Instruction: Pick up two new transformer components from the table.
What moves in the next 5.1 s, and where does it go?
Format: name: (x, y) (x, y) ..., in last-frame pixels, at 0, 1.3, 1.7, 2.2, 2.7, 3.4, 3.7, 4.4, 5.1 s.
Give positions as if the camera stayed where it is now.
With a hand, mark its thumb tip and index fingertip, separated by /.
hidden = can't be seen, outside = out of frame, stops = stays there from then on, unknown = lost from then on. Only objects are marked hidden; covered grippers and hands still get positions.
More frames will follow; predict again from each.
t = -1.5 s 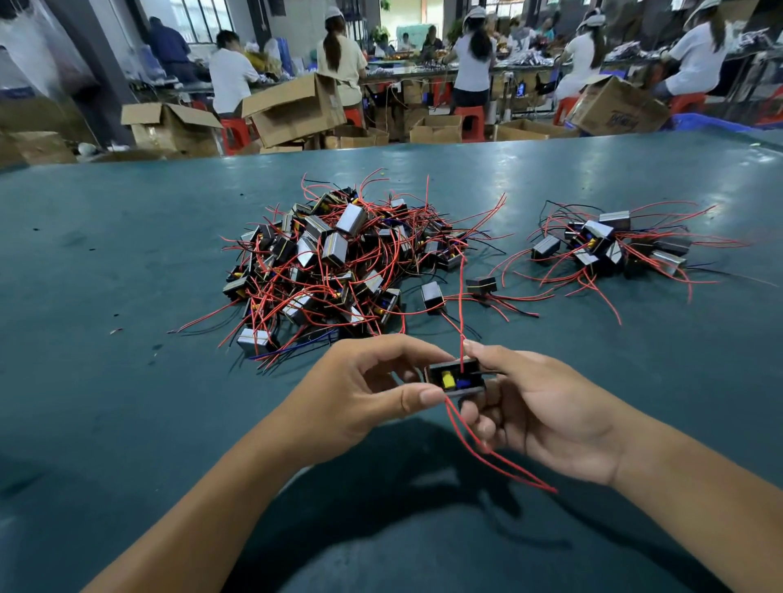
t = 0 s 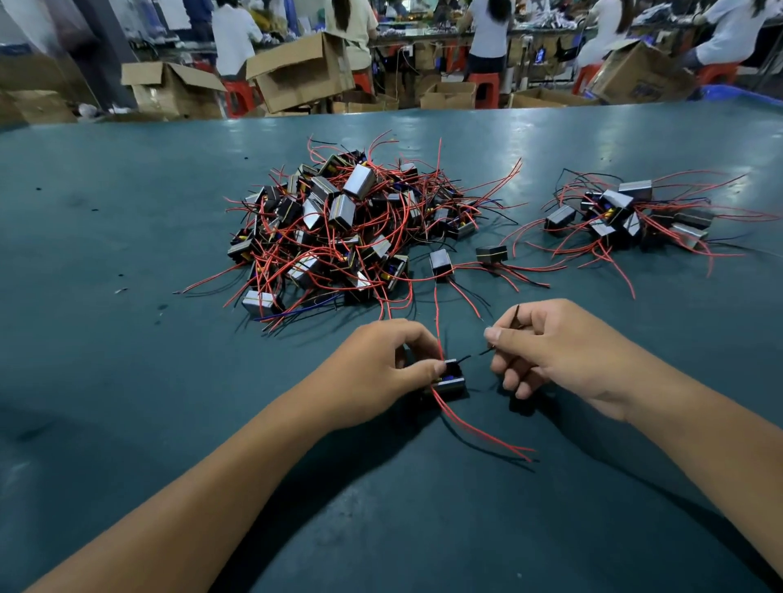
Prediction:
black and silver transformer with red and black wires: (448, 377) (449, 376) (445, 375) (445, 375) (446, 376) (438, 388) (431, 380) (398, 362) (380, 351)
left hand: (444, 365)/(440, 363) (436, 368)/(466, 360) (440, 368)/(465, 358) (448, 383)/(467, 347) (445, 379)/(461, 329) (445, 361)/(449, 344) (440, 353)/(444, 334) (397, 340)/(414, 347) (382, 328)/(399, 340)
right hand: (486, 334)/(492, 347) (496, 296)/(491, 311) (501, 264)/(487, 300) (490, 336)/(496, 328) (495, 315)/(497, 315) (463, 344)/(449, 321) (465, 354)/(464, 354) (483, 340)/(500, 339) (484, 256)/(509, 235)

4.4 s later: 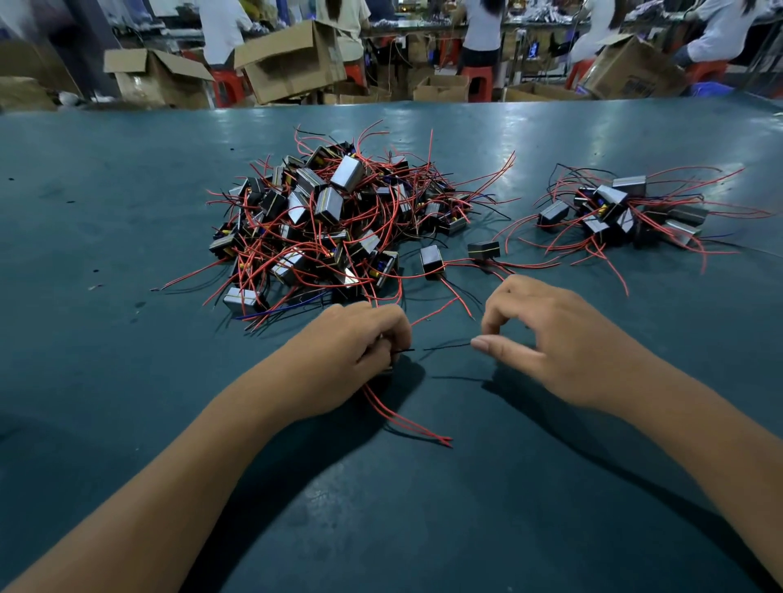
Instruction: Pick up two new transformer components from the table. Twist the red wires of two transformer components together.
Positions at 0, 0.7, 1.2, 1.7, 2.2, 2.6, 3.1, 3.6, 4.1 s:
black and silver transformer with red and black wires: (385, 364) (367, 352) (363, 350) (367, 340) (377, 345) (371, 341) (353, 343) (335, 345) (335, 345)
black and silver transformer with red and black wires: (483, 251) (483, 247) (553, 300) (495, 353) (495, 353) (486, 350) (491, 354) (484, 393) (481, 391)
left hand: (385, 341)/(402, 349) (370, 328)/(387, 341) (375, 319)/(388, 306) (394, 324)/(410, 317) (407, 332)/(419, 328) (398, 329)/(409, 318) (427, 357)/(430, 331) (460, 396)/(460, 391) (460, 414)/(454, 412)
right hand: (474, 341)/(492, 340) (476, 253)/(502, 232) (542, 271)/(536, 285) (497, 301)/(487, 264) (480, 328)/(499, 332) (476, 340)/(478, 334) (492, 356)/(496, 353) (504, 409)/(495, 404) (482, 376)/(489, 374)

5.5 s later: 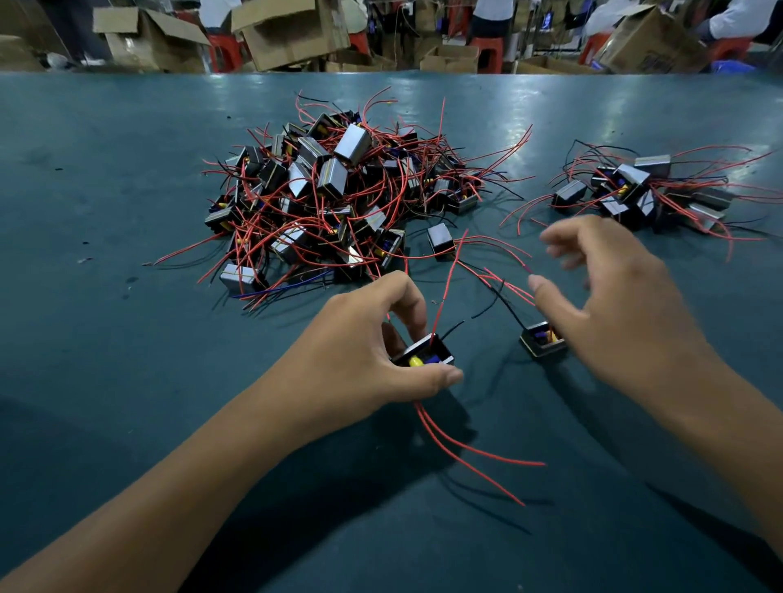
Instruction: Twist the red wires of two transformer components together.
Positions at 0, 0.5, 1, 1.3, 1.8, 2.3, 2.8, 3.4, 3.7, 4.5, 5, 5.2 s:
black and silver transformer with red and black wires: (425, 356) (424, 356) (401, 349) (398, 355) (371, 339) (396, 348) (389, 343) (389, 336) (396, 333) (394, 334) (398, 337) (401, 340)
black and silver transformer with red and black wires: (543, 340) (543, 340) (543, 340) (543, 340) (555, 350) (559, 349) (535, 353) (525, 335) (529, 332) (507, 366) stops
left hand: (467, 374)/(423, 327) (465, 374)/(424, 329) (435, 366)/(409, 332) (428, 372)/(413, 347) (387, 359)/(390, 330) (435, 356)/(441, 326) (432, 345)/(432, 346) (447, 329)/(434, 337) (438, 328)/(444, 327) (441, 318)/(440, 326) (448, 323)/(446, 329) (449, 327)/(449, 333)
right hand: (530, 279)/(539, 244) (483, 331)/(485, 335) (498, 359)/(504, 359) (556, 281)/(536, 267) (527, 347)/(541, 351) (576, 320)/(573, 308) (516, 332)/(527, 324) (469, 326)/(473, 306) (478, 314)/(470, 310) (464, 312)/(466, 313) stops

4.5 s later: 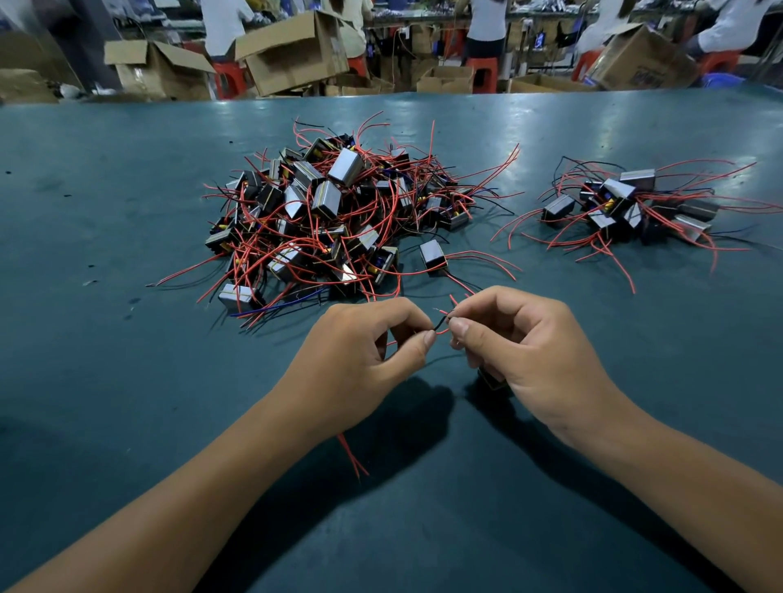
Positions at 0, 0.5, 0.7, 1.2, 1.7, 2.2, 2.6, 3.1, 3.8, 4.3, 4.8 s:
black and silver transformer with red and black wires: (382, 348) (385, 351) (388, 354) (379, 355) (370, 356) (361, 357) (370, 374) hidden hidden (361, 358) (371, 360)
black and silver transformer with red and black wires: (493, 378) (491, 379) (489, 378) (489, 378) (499, 362) (498, 362) (496, 365) hidden hidden hidden hidden
left hand: (429, 332)/(429, 340) (435, 337)/(434, 342) (436, 340)/(438, 346) (437, 322)/(439, 316) (438, 329)/(420, 356) (418, 349)/(427, 329) (427, 343)/(426, 338) (432, 342)/(428, 371) (434, 333)/(431, 332) (426, 351)/(427, 336) (434, 342)/(425, 348)
right hand: (451, 325)/(452, 326) (447, 326)/(450, 328) (445, 326)/(449, 329) (442, 332)/(448, 339) (436, 352)/(439, 359) (435, 350)/(441, 360) (435, 358)/(438, 364) (437, 357)/(436, 360) (437, 361)/(442, 365) stops

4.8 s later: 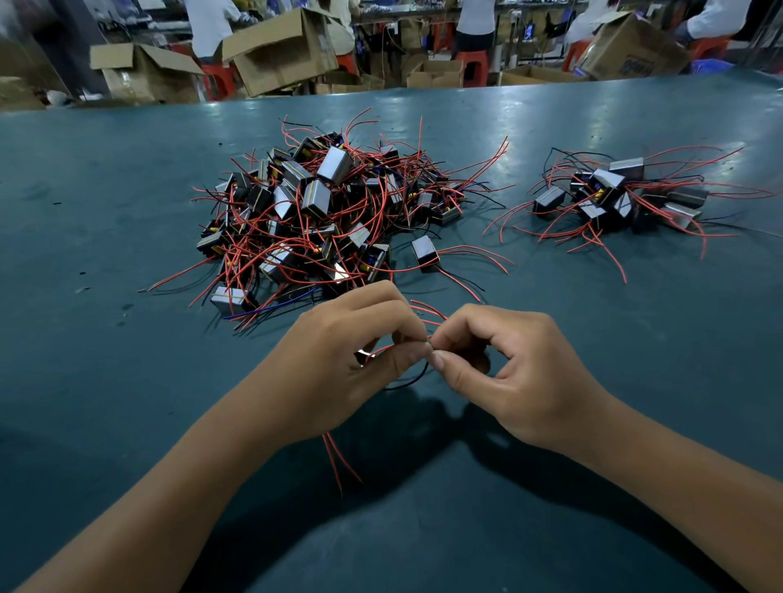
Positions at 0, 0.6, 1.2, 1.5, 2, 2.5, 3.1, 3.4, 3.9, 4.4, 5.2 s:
black and silver transformer with red and black wires: (365, 358) (364, 363) (364, 368) (363, 359) (362, 373) (368, 387) (377, 404) (382, 404) (385, 405) (388, 405) (373, 408)
black and silver transformer with red and black wires: hidden hidden (472, 362) (470, 370) (470, 362) (484, 378) (476, 381) (477, 378) (477, 379) (479, 379) (481, 354)
left hand: (427, 338)/(418, 345) (418, 349)/(415, 365) (381, 334)/(380, 330) (410, 363)/(403, 337) (396, 320)/(393, 332) (409, 325)/(411, 340) (419, 320)/(418, 341) (422, 320)/(420, 342) (421, 326)/(418, 347) (429, 332)/(424, 351) (422, 329)/(414, 359)
right hand: (433, 355)/(436, 359) (433, 355)/(435, 359) (490, 296)/(473, 303) (450, 344)/(455, 316) (459, 311)/(463, 315) (452, 307)/(448, 316) (439, 317)/(435, 323) (435, 315)/(438, 323) (432, 319)/(435, 325) (433, 320)/(436, 328) (430, 346)/(430, 350)

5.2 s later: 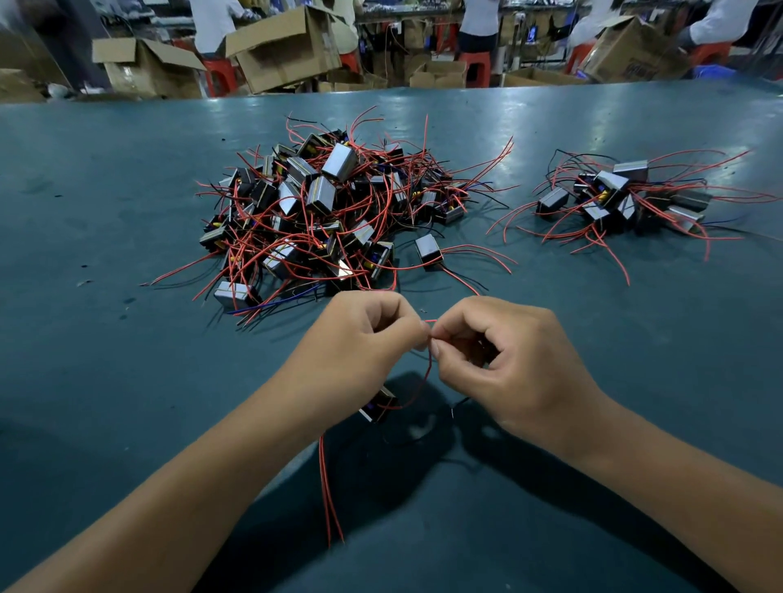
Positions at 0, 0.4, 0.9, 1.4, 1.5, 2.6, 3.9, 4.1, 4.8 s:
black and silver transformer with red and black wires: (486, 351) (490, 349) (493, 352) hidden hidden (504, 341) (497, 353) stops
left hand: (427, 326)/(418, 355) (410, 335)/(418, 321) (428, 327)/(419, 327) (428, 333)/(424, 356) (427, 334)/(427, 357) (425, 328)/(439, 314) (439, 320)/(435, 348) (435, 320)/(433, 353) (428, 329)/(421, 361)

